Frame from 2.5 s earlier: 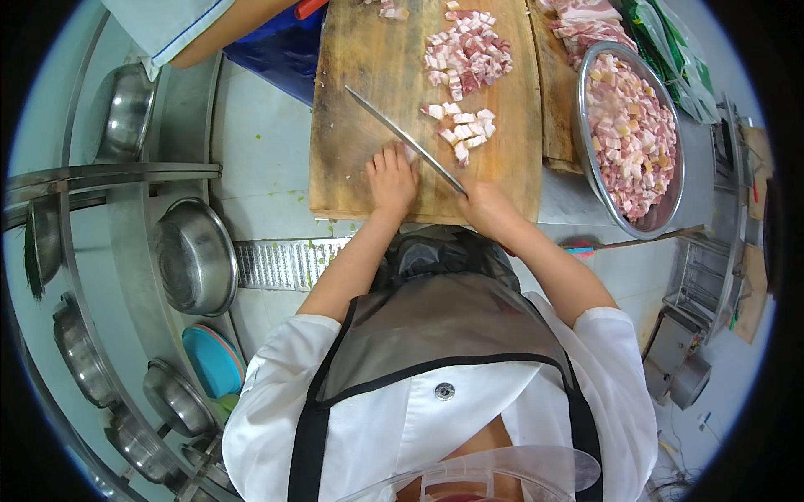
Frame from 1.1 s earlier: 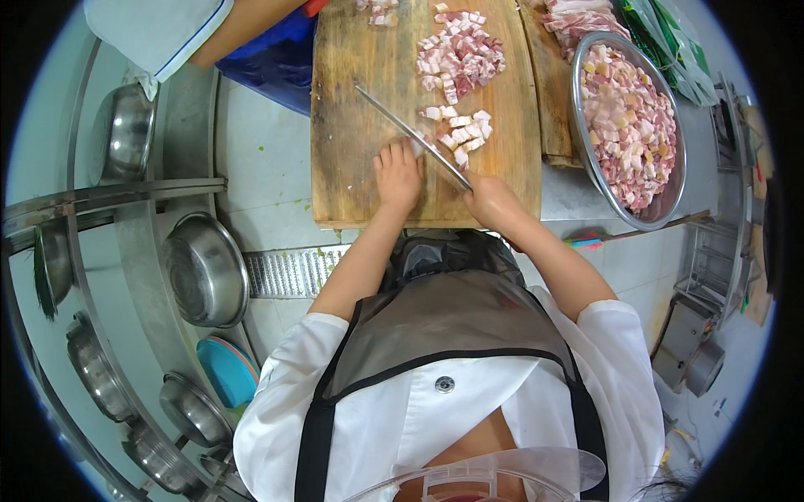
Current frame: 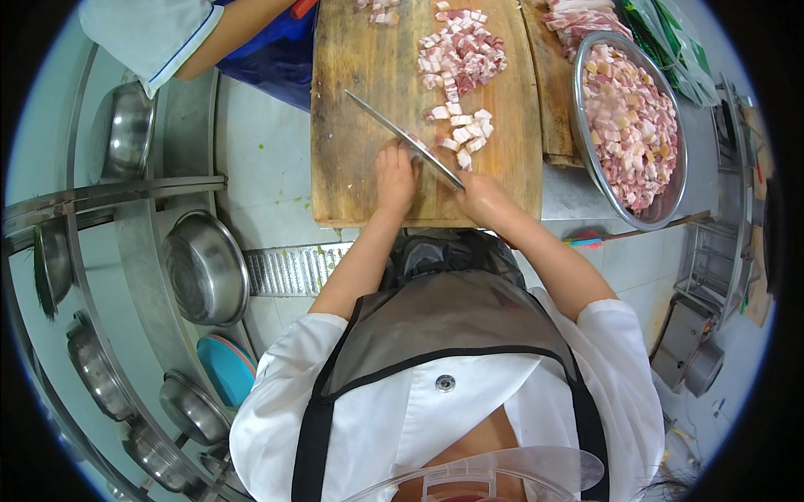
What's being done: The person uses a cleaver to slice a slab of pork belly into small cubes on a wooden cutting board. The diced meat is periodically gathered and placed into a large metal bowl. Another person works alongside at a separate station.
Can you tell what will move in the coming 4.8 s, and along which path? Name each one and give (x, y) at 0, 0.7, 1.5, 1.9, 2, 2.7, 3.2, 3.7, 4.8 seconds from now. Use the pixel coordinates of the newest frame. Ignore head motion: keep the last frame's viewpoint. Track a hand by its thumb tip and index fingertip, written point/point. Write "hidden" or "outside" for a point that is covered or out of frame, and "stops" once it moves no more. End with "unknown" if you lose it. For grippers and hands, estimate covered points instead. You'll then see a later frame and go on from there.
red-handled cleaver: (412, 144) (448, 128) (428, 162) (416, 179) (415, 180) (420, 162) (456, 146) (411, 158) (410, 138)
small pork belly piece: (410, 147) (375, 145) (361, 165) (369, 176) (369, 176) (370, 177) (402, 148) stops
left hand: (415, 162)/(405, 143) (382, 157)/(370, 139) (368, 174)/(349, 150) (373, 175)/(359, 172) (372, 175)/(359, 173) (369, 180)/(360, 171) (395, 154)/(394, 134) (403, 163)/(399, 146) (405, 162)/(402, 146)
right hand: (461, 194)/(462, 189) (474, 179)/(469, 174) (469, 211)/(470, 209) (465, 226)/(459, 213) (465, 227)/(460, 216) (462, 202)/(460, 195) (485, 203)/(483, 202) (459, 205)/(457, 191) (454, 185)/(453, 180)

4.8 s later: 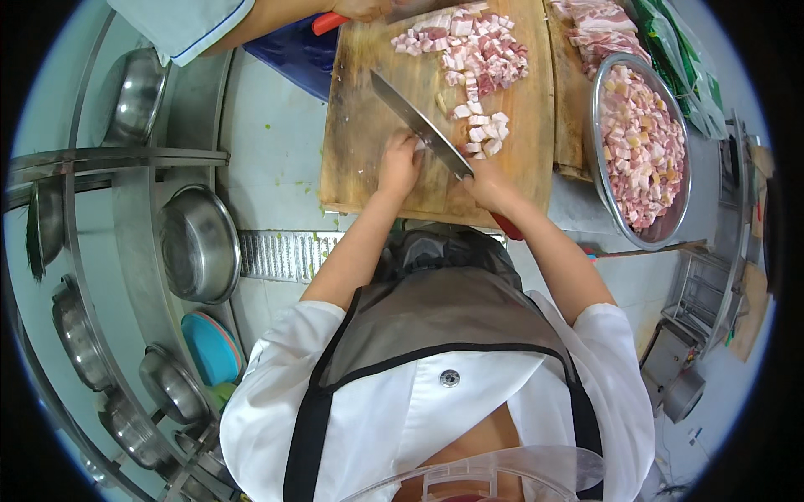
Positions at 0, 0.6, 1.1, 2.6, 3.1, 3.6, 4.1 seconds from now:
red-handled cleaver: (427, 131) (423, 156) (431, 139) (534, 183) (534, 135) (540, 150) (529, 173)
small pork belly piece: (418, 143) (414, 152) (412, 158) hidden hidden hidden hidden
handful of pork cubes: (485, 131) (485, 131) (485, 131) (478, 124) (501, 73) (498, 79) (498, 79)
left hand: (419, 154)/(418, 138) (412, 163)/(411, 151) (412, 162)/(413, 153) (496, 166)/(482, 108) (496, 84)/(492, 51) (433, 119)/(429, 94) (401, 179)/(410, 171)
right hand: (465, 183)/(465, 178) (467, 210)/(468, 200) (462, 185)/(463, 180) (529, 235)/(528, 233) (524, 183)/(524, 183) (537, 211)/(538, 200) (530, 237)/(532, 224)

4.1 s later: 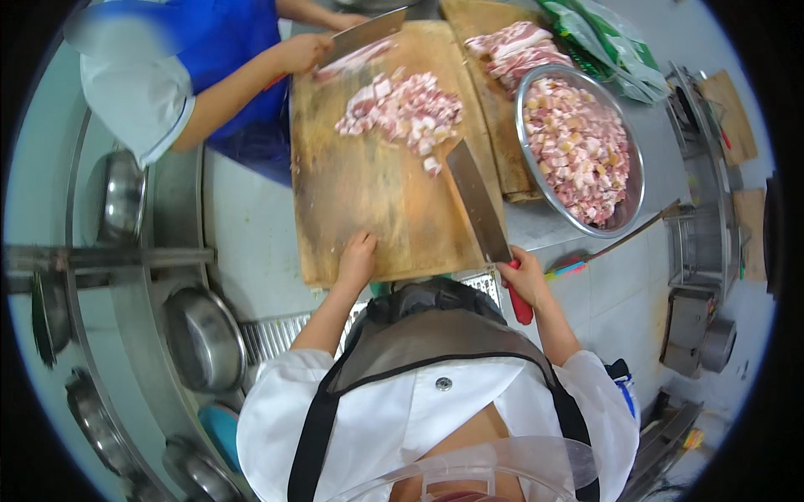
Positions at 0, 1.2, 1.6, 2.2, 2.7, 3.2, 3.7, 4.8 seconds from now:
red-handled cleaver: (479, 211) (480, 215) (482, 214) (485, 211) (504, 214) (505, 212) (503, 212) (479, 212)
long pork belly slab: (506, 40) (529, 34) (519, 31) (470, 20) (384, 194) (379, 209) (369, 209) (363, 221)
left hand: (369, 249)/(375, 240) (507, 48)/(508, 36) (500, 37)/(496, 25) (463, 11)/(468, 8) (380, 191)/(373, 177) (354, 193)/(327, 183) (332, 196)/(312, 180) (416, 246)/(413, 229)
right hand: (496, 267)/(494, 254) (503, 270)/(503, 265) (478, 275)/(473, 272) (509, 262)/(510, 260) (516, 263)/(518, 267) (516, 258)/(516, 258) (512, 257)/(514, 257) (516, 262)/(513, 248)

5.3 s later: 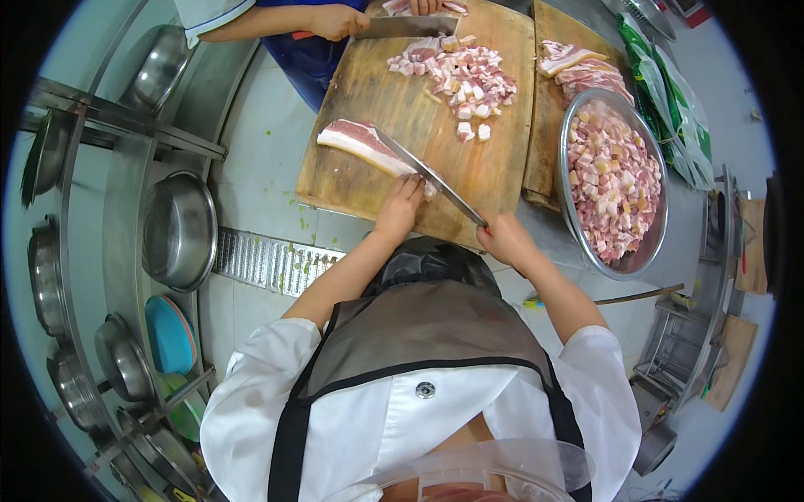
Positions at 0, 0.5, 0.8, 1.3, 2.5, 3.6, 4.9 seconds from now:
red-handled cleaver: (435, 179) (439, 184) (443, 185) (433, 175) (433, 183) (442, 168) (347, 127)
left hand: (419, 200)/(422, 183) (419, 202)/(422, 186) (420, 202)/(424, 186) (418, 203)/(421, 188) (419, 200)/(424, 187) (387, 175)/(387, 162) (352, 145)/(334, 132)
right hand: (482, 230)/(476, 217) (487, 229)/(485, 222) (493, 226)/(489, 218) (483, 222)/(478, 214) (490, 219)/(488, 218) (492, 218)/(490, 212) (395, 156)/(399, 155)

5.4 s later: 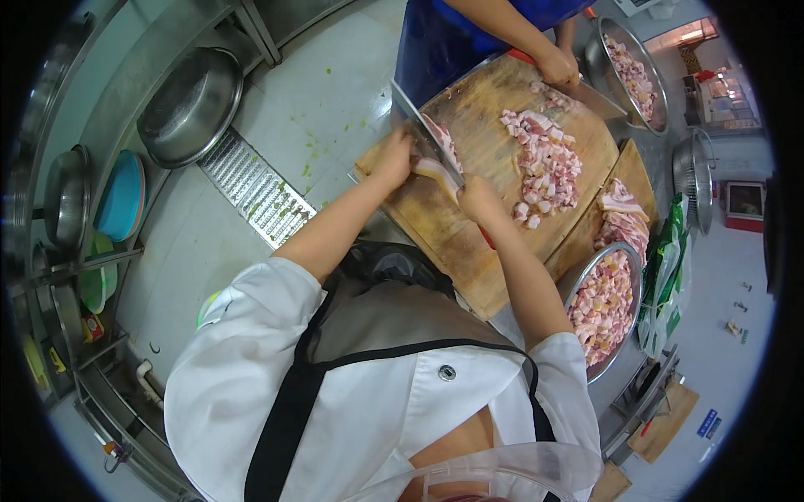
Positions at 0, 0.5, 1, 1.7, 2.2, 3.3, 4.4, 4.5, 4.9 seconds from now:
red-handled cleaver: (431, 138) (464, 150) (462, 164) (463, 189) (472, 222) (502, 268) (503, 238) stops
long pork belly slab: (438, 161) (431, 160) (427, 169) (426, 167) (428, 170) (456, 192) (436, 195) (432, 194) (432, 188)
left hand: (415, 154)/(414, 138) (454, 209)/(463, 201) (452, 215)/(459, 209) (445, 220)/(455, 212) (432, 228)/(441, 222) (448, 210)/(463, 178) (447, 218)/(465, 185) (458, 219)/(476, 188) (474, 211)/(484, 183)
right hand: (460, 187)/(462, 186) (491, 204)/(490, 203) (493, 213)/(492, 212) (488, 235)/(489, 230) (503, 280)/(503, 272) (481, 315)/(479, 314) (479, 288)/(482, 282) (476, 286)/(481, 278) (478, 285)/(489, 272)

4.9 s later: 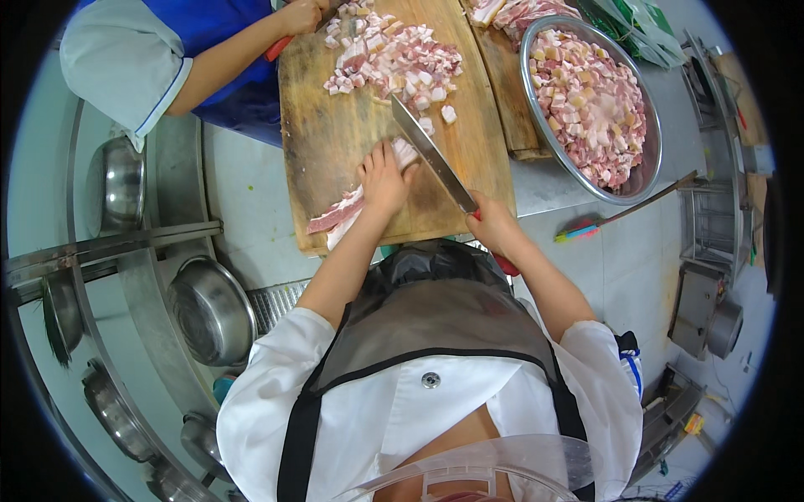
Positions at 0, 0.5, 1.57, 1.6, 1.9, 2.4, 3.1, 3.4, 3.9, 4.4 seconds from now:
red-handled cleaver: (436, 158) (405, 160) (401, 162) (394, 158) (402, 165) (396, 132) (398, 150) (429, 131) (407, 137) (403, 134)
long pork belly slab: (362, 195) (355, 205) (349, 210) (349, 210) (350, 210) (348, 207) (353, 208) (364, 189) (363, 194) (365, 196)
left hand: (407, 165)/(385, 142) (405, 171)/(389, 150) (401, 178)/(382, 155) (401, 179)/(382, 157) (402, 180)/(384, 162) (397, 176)/(383, 153) (402, 180)/(390, 159) (419, 159)/(398, 125) (411, 161)/(394, 136) (413, 165)/(400, 149)
right hand: (468, 216)/(466, 194) (444, 215)/(447, 205) (439, 203)/(442, 198) (437, 204)/(439, 199) (453, 218)/(454, 213) (435, 172)/(435, 173) (440, 196)/(443, 192) (462, 182)/(462, 180) (448, 192)/(452, 185) (451, 186)/(456, 184)

